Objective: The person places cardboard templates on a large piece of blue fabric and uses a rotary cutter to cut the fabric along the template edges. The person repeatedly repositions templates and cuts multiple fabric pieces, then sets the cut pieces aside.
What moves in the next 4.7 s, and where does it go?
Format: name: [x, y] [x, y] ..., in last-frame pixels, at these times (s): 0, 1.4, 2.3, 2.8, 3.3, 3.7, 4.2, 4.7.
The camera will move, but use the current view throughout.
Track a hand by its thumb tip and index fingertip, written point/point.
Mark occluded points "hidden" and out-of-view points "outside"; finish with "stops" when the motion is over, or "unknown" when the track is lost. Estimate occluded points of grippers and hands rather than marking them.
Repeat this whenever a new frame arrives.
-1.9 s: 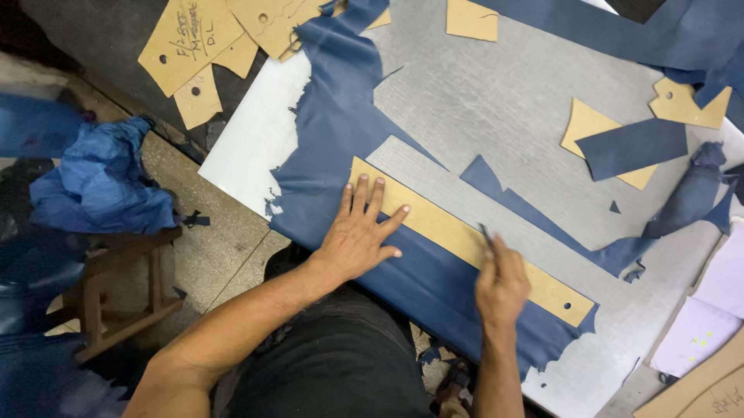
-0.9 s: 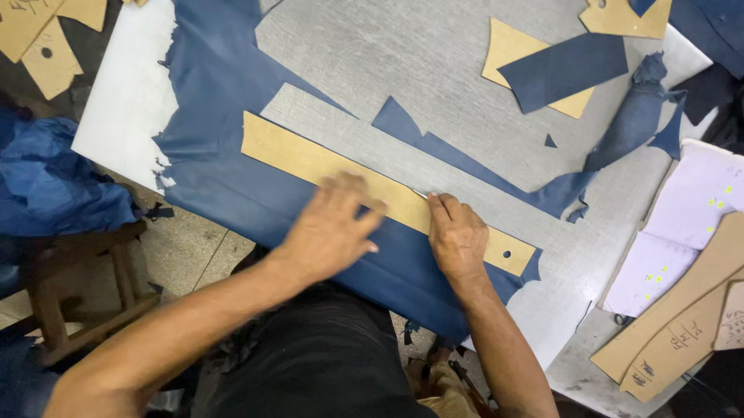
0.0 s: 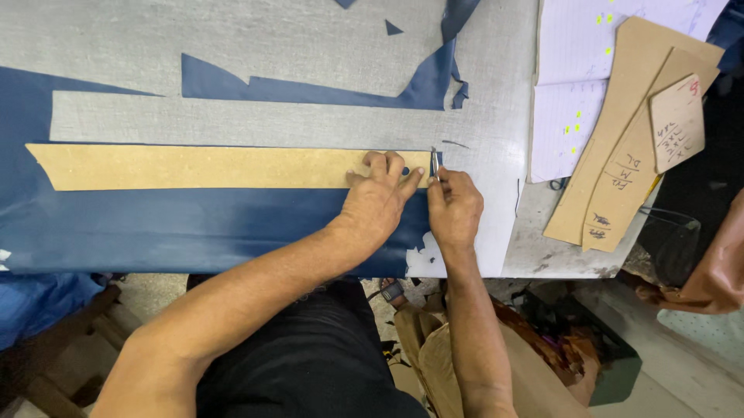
slim metal cutting knife: [434, 165] [131, 184] [144, 197] [290, 198] [462, 180] [494, 188] [530, 197] [562, 205]
long narrow cardboard template: [232, 167] [371, 170] [374, 173] [281, 179] [260, 168] [338, 133] [615, 156] [615, 156]
left hand: [392, 205]/[418, 166] [188, 161]/[207, 163] [192, 167]/[233, 165] [89, 160]/[175, 167] [78, 172]/[167, 157] [160, 104]/[148, 53] outside outside
right hand: [433, 182]/[438, 175] [118, 194]/[125, 187] [152, 212]/[135, 193] [309, 204]/[288, 189] [456, 188]/[468, 167] [510, 195]/[514, 192] [559, 233]/[568, 229] [414, 97]/[452, 44]

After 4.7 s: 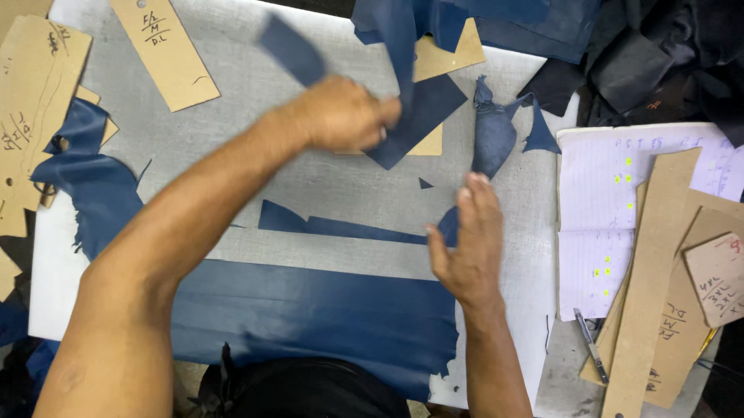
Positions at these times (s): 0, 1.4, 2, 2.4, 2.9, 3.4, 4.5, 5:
long blue leather strip: [305, 64] [358, 261] [419, 180] [425, 170] outside hidden hidden hidden
long blue leather strip: [314, 284] [356, 275] [417, 191] [423, 182] outside hidden hidden hidden
ragged blue leather scrap: [448, 226] [448, 226] [448, 226] [448, 226] [448, 226] [448, 226] [321, 266] [210, 273]
left hand: [370, 126]/[370, 116] [245, 252]/[237, 244] [365, 147]/[364, 160] [367, 163]/[364, 148] outside [258, 84]/[258, 85] [261, 223]/[252, 197] [180, 319]/[186, 299]
right hand: [438, 229]/[468, 198] [492, 280]/[502, 270] [473, 199]/[497, 164] [485, 190]/[505, 189] outside [529, 168]/[540, 165] [348, 263]/[374, 251] [315, 341]/[313, 325]

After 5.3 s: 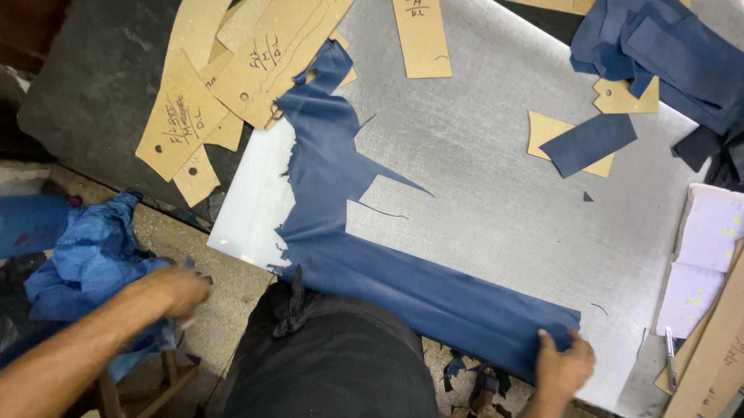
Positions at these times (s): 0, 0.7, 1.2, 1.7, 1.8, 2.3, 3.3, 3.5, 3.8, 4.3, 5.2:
large blue leather sheet: [389, 282] [375, 274] [366, 275] [370, 266] [372, 261] [399, 237] [406, 223] [436, 243] [408, 228] [385, 235] [385, 235]
wide cardboard template with wavy lines: [285, 52] [285, 52] [285, 52] [285, 52] [285, 52] [285, 52] [285, 52] [285, 52] [285, 52] [300, 61] [525, 256]
left hand: [216, 282]/[204, 284] [360, 145]/[353, 126] [348, 133]/[335, 120] [308, 105]/[302, 108] [299, 91]/[292, 93] [415, 130]/[409, 102] [508, 294]/[522, 249] [393, 206]/[380, 158] [331, 152]/[316, 116] [302, 129]/[284, 96] [450, 260]/[458, 225]
right hand: [541, 331]/[568, 330] [561, 349]/[570, 352] [584, 345]/[582, 347] [571, 327]/[571, 326] [575, 317]/[574, 317] [573, 273]/[580, 273] [592, 281]/[601, 279] [593, 286]/[606, 286] [433, 269]/[457, 246] [422, 309]/[425, 304] [534, 305]/[545, 294]

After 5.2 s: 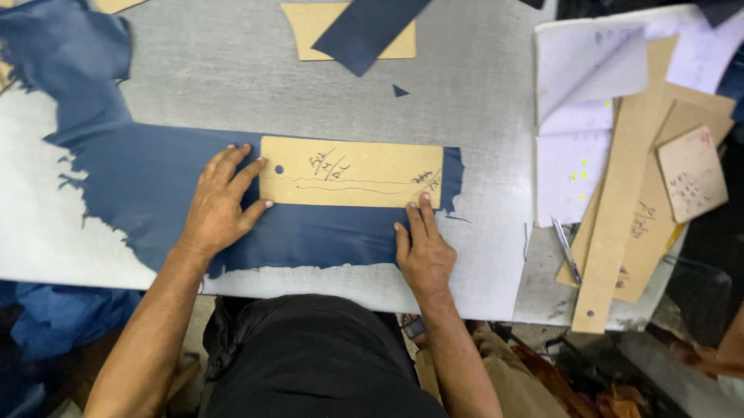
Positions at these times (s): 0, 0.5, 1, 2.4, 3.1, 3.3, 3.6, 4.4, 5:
slim metal cutting knife: [566, 251] [566, 251] [566, 251] [513, 201] outside [520, 95] [509, 211] [440, 217] [471, 171]
wide cardboard template with wavy lines: [351, 173] [344, 181] [346, 185] [364, 167] [297, 95] [276, 59] stops
small rectangular cardboard template: [350, 31] [350, 31] [350, 31] [350, 31] [430, 3] [525, 54] [436, 177] [409, 162] [408, 165]
left hand: [277, 203]/[271, 160] [265, 202]/[256, 167] [91, 144]/[45, 105] [420, 231]/[424, 177] [362, 145]/[363, 99] [343, 105]/[340, 62] [342, 151]/[348, 116] [361, 191]/[367, 157] [433, 199]/[456, 171]
right hand: [401, 224]/[413, 206] [392, 234]/[404, 218] [395, 241]/[407, 224] [505, 199]/[513, 186] [495, 2]/[499, 10] [580, 96]/[575, 98] [487, 196]/[488, 196] [449, 209]/[455, 197] [473, 182]/[482, 166]

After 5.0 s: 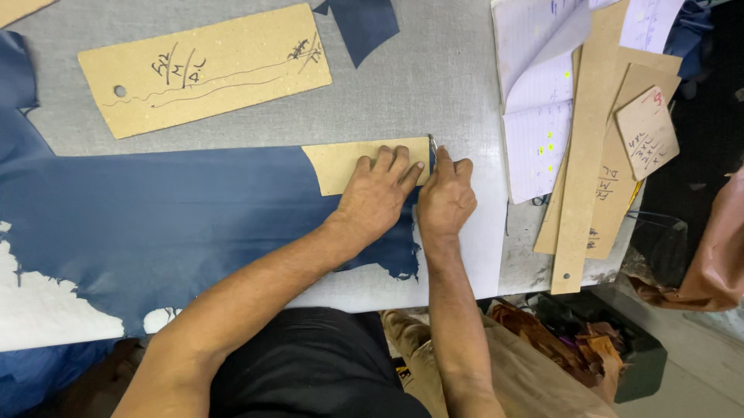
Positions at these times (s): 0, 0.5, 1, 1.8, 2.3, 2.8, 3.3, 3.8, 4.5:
slim metal cutting knife: [432, 156] [385, 210] [299, 172] [324, 192] [440, 159] [437, 189] [617, 182] [412, 203] hidden
small rectangular cardboard template: [367, 165] [367, 162] [366, 163] [356, 160] [361, 153] [367, 144] [616, 116] [621, 133] [621, 133]
small blue leather rectangle: [364, 26] [364, 26] [364, 26] [364, 26] [364, 26] [364, 26] outside [372, 215] [372, 140]
left hand: [400, 190]/[418, 158] [367, 154]/[376, 147] [360, 147]/[361, 138] [347, 144]/[358, 148] [353, 150]/[369, 144] [359, 144]/[397, 126] outside [349, 202]/[356, 192] [329, 151]/[322, 139]
right hand: [436, 165]/[442, 147] [391, 222]/[395, 211] [321, 188]/[321, 171] [349, 203]/[334, 186] [446, 171]/[448, 161] [444, 200]/[442, 190] [591, 181]/[605, 176] [390, 215]/[394, 195] [416, 118]/[427, 109]

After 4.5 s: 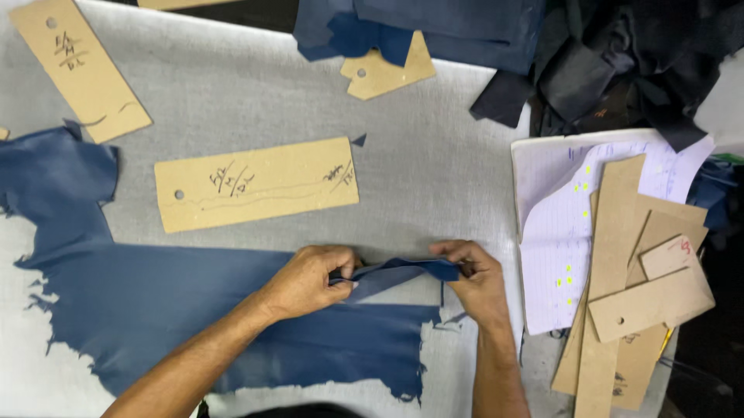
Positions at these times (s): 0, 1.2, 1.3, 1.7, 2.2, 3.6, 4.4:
slim metal cutting knife: hidden hidden hidden [278, 394] [309, 411] [395, 373] [330, 294]
tapered cardboard template: hidden outside outside [68, 302] [254, 357] [365, 325] [345, 322]
left hand: [356, 276]/[351, 264] outside outside outside [253, 400]/[264, 355] [319, 366]/[324, 355] [381, 398]/[372, 336]

